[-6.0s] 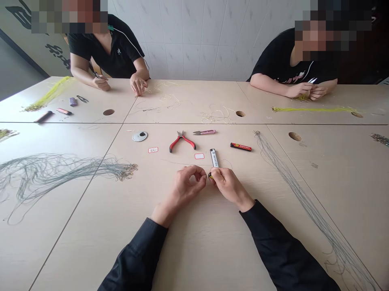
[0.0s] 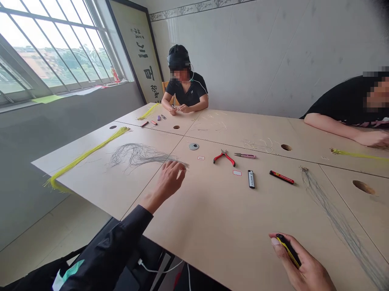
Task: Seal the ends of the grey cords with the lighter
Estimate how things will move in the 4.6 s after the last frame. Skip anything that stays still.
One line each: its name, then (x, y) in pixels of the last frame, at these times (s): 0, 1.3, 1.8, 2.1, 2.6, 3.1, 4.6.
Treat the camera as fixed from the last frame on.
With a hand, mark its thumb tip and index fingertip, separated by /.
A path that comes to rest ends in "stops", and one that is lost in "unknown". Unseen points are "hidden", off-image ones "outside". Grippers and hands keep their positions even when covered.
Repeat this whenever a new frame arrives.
yellow and black lighter: (288, 250) (264, 182) (261, 183) stops
left hand: (184, 171)/(185, 173) (246, 178)/(246, 181) (247, 180)/(247, 184) (246, 182)/(245, 184) (247, 180)/(246, 183) (248, 182)/(247, 185) (247, 184)/(246, 186)
right hand: (273, 234)/(270, 234) (254, 177)/(257, 187) (253, 178)/(253, 185) (253, 178)/(252, 184) (251, 180)/(249, 184) (250, 182)/(251, 187) (250, 183)/(251, 187)

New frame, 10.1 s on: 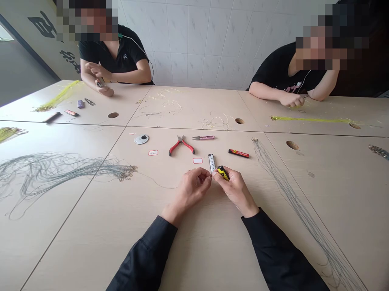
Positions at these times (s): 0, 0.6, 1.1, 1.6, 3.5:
yellow and black lighter: (223, 173) (219, 180) (216, 179) (218, 178) outside
grey cord with metal clasp: (153, 179) (153, 179) (153, 179) (153, 179) (262, 160)
right hand: (213, 171)/(221, 180) (217, 167)/(218, 187) (215, 171)/(220, 187) (217, 167)/(219, 185) (362, 129)/(379, 142)

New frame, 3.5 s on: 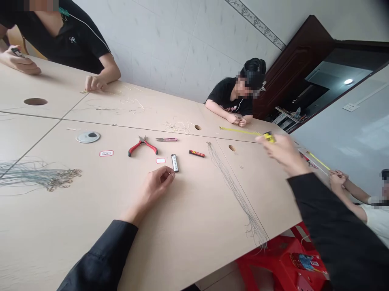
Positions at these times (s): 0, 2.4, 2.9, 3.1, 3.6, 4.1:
yellow and black lighter: (269, 138) (83, 172) (90, 169) (94, 169) (129, 154) (156, 152)
grey cord with metal clasp: hidden (67, 180) (76, 180) (80, 180) (90, 176) (101, 170)
right hand: (260, 137)/(266, 145) (77, 178)/(81, 176) (80, 174)/(93, 176) (84, 175)/(97, 177) (125, 161)/(130, 161) (153, 156)/(151, 157)

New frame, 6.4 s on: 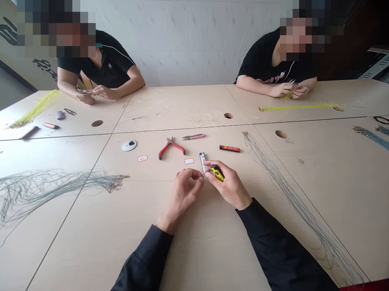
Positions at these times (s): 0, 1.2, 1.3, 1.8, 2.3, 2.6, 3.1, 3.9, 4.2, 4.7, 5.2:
right hand: (207, 173)/(203, 165) (205, 175)/(206, 177) (205, 175)/(207, 178) (205, 177)/(208, 180) (205, 175)/(209, 181) (205, 175)/(208, 181) (209, 168)/(204, 168) (205, 174)/(206, 176) (205, 174)/(205, 175) (205, 176)/(206, 178) (204, 176)/(206, 178)

